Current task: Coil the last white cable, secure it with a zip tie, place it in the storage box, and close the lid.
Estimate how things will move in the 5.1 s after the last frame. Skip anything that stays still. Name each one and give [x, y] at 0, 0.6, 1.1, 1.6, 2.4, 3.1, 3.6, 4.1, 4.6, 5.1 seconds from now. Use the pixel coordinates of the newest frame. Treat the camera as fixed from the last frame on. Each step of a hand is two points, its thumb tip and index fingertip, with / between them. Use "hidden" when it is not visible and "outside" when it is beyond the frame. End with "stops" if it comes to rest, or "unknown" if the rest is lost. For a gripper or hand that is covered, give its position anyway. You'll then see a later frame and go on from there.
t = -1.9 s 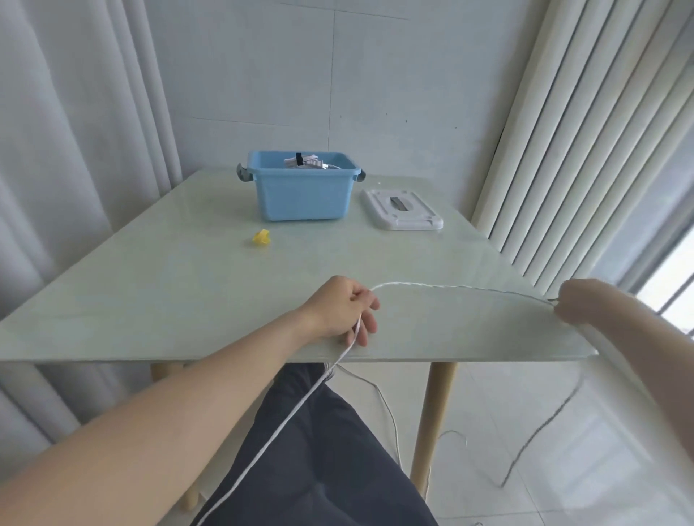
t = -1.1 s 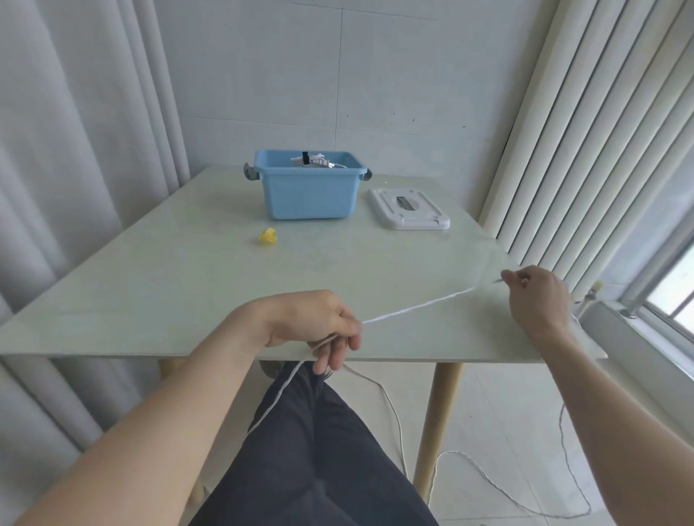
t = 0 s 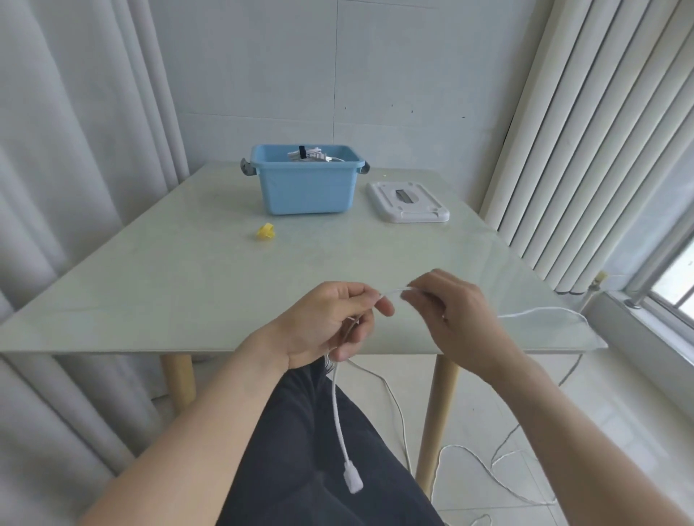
white power cable with plug: [395, 293] [397, 281] [354, 312] [378, 297] [341, 379] [356, 395] [356, 374] [358, 345] [346, 356] [290, 331]
left hand: [378, 294]/[387, 318] [340, 292]/[360, 277] [302, 309]/[306, 318] [345, 295]/[363, 307] [342, 312]/[366, 322] [368, 334]/[381, 378] [372, 332]/[347, 391] [333, 315]/[319, 346] [323, 327]/[316, 353] [242, 297]/[246, 294]
right hand: [410, 290]/[405, 291] [469, 335]/[481, 373] [362, 395]/[370, 342] [373, 351]/[377, 359] [365, 399]/[351, 394] [376, 393]/[370, 393] [370, 358]/[362, 381] [367, 363]/[359, 367] [444, 310]/[440, 326] [385, 397]/[388, 408]

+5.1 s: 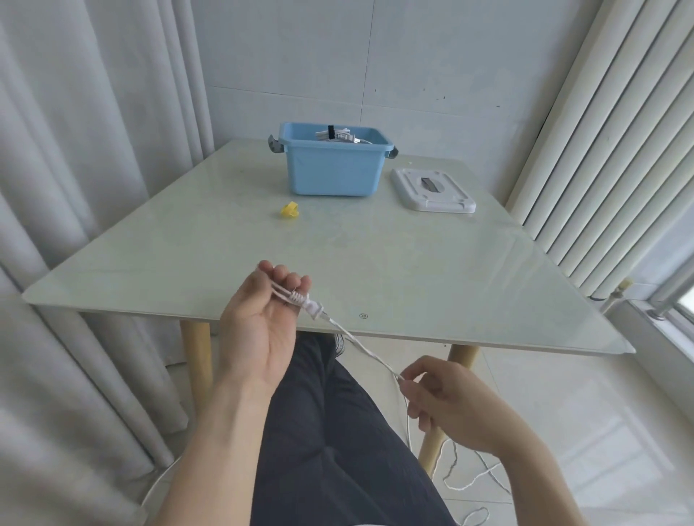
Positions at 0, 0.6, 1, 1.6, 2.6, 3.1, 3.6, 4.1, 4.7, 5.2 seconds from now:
white power cable with plug: [312, 308] [331, 336] [388, 345] [373, 336] [321, 327] [362, 367] [372, 349] [326, 298] [319, 314] [355, 353]
left hand: [268, 270]/[273, 268] [332, 302]/[336, 300] [383, 329]/[373, 362] [355, 314]/[339, 338] [310, 284]/[323, 281] [377, 343]/[384, 375] [375, 326]/[378, 361] [279, 275]/[283, 286] [316, 288]/[315, 281] [366, 325]/[380, 363]
right hand: [402, 381]/[404, 392] [401, 380]/[393, 397] [414, 331]/[401, 342] [385, 341]/[364, 331] [341, 419]/[341, 435] [388, 340]/[388, 360] [393, 328]/[364, 364] [394, 342]/[390, 343] [350, 420]/[354, 422] [401, 322]/[406, 336]

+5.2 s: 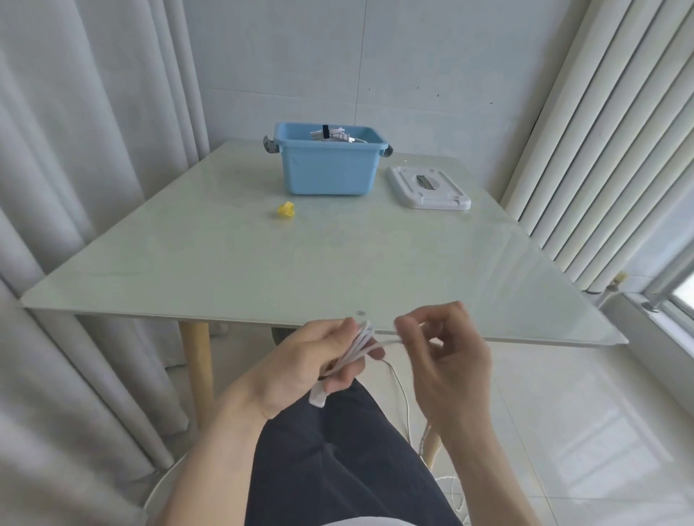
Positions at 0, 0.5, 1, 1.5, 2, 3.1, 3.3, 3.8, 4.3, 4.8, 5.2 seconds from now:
white power cable with plug: [352, 349] [381, 354] [337, 313] [333, 326] [369, 364] [343, 326] [345, 325] [328, 319] [331, 326] [367, 387] [383, 369]
left hand: [363, 322]/[378, 358] [369, 322]/[361, 355] [285, 284]/[289, 300] [332, 294]/[336, 300] [376, 336]/[373, 382] [315, 285]/[325, 292] [297, 289]/[289, 328] [279, 288]/[279, 314] [335, 310]/[343, 313] [373, 336]/[342, 377] [365, 316]/[366, 358]
right hand: [397, 318]/[403, 331] [387, 332]/[372, 341] [381, 343]/[373, 358] [350, 411]/[343, 412] [370, 368]/[404, 370] [369, 358]/[369, 397] [392, 339]/[388, 349] [378, 353]/[377, 374] [344, 423]/[352, 438] [376, 356]/[377, 353] [397, 338]/[380, 377]

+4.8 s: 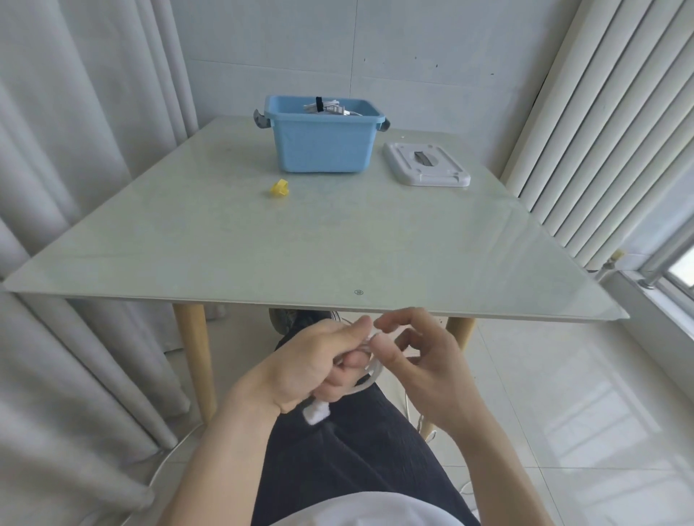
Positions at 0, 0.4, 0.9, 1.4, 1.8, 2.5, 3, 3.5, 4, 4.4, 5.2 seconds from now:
white power cable with plug: [367, 367] [383, 348] [367, 340] [317, 306] [354, 295] [371, 394] [359, 312] [354, 299] [380, 389] [329, 347] [352, 386]
left hand: [373, 315]/[341, 357] [364, 294]/[366, 337] [338, 297]/[321, 321] [279, 274]/[288, 270] [359, 305]/[361, 317] [383, 342]/[362, 378] [316, 273]/[321, 300] [371, 317]/[369, 331] [384, 365]/[360, 402] [334, 323]/[299, 341] [357, 350]/[331, 386]
right hand: [376, 334]/[377, 333] [397, 317]/[380, 356] [384, 334]/[367, 348] [367, 365]/[365, 380] [375, 352]/[362, 353] [377, 337]/[414, 373] [391, 337]/[377, 355] [354, 397]/[353, 416] [361, 397]/[362, 394] [430, 342]/[439, 360] [416, 336]/[414, 347]

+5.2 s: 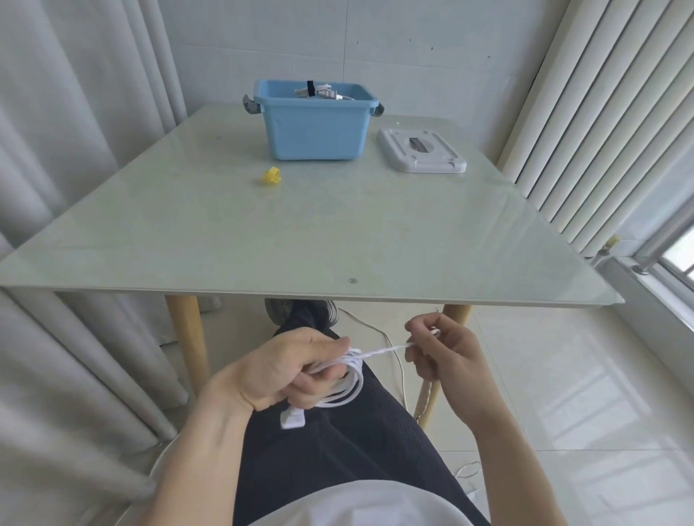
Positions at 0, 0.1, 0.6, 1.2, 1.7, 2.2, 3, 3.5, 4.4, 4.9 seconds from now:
white power cable with plug: [347, 375] [351, 368] [349, 339] [330, 336] [340, 360] [347, 352] [363, 360] [366, 358] [309, 294] [372, 365]
left hand: [351, 339]/[325, 375] [345, 323]/[324, 357] [320, 304]/[318, 318] [316, 309]/[326, 310] [333, 322]/[326, 329] [321, 320]/[311, 331] [367, 317]/[371, 375] [365, 314]/[330, 351] [271, 258]/[301, 264] [383, 321]/[371, 382]
right hand: [411, 324]/[409, 335] [398, 331]/[399, 346] [389, 364]/[389, 388] [363, 383]/[382, 420] [393, 412]/[393, 424] [397, 375]/[397, 410] [362, 367]/[390, 364] [402, 330]/[404, 347] [375, 346]/[375, 359] [366, 360]/[377, 372]

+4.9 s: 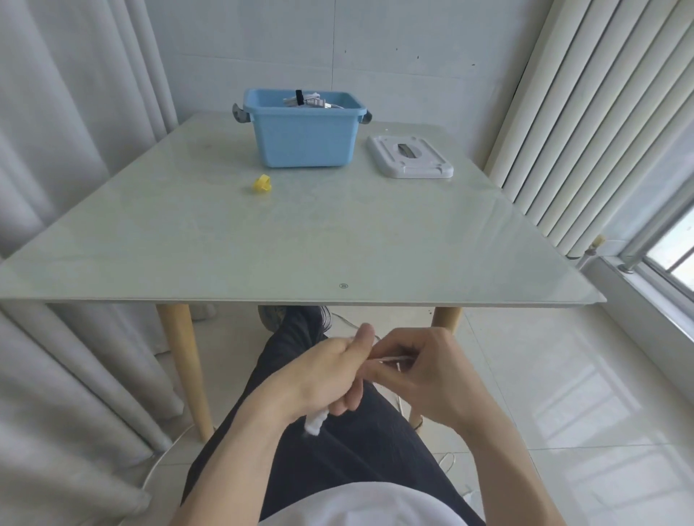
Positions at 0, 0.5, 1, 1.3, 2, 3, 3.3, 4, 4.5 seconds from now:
white power cable with plug: [363, 369] [353, 352] [357, 348] [346, 341] [355, 347] [355, 397] [353, 356] [309, 338] [345, 383]
left hand: [373, 325]/[363, 385] [344, 303]/[352, 354] [339, 315]/[343, 329] [312, 308]/[324, 316] [375, 349]/[362, 363] [366, 345]/[332, 383] [335, 310]/[316, 352] [298, 312]/[311, 322] [372, 331]/[388, 382]
right hand: [357, 364]/[368, 375] [375, 328]/[374, 355] [369, 369]/[373, 397] [361, 396]/[373, 409] [360, 388]/[368, 390] [369, 358]/[374, 373] [383, 344]/[382, 369] [357, 388]/[365, 403] [350, 362]/[370, 362]

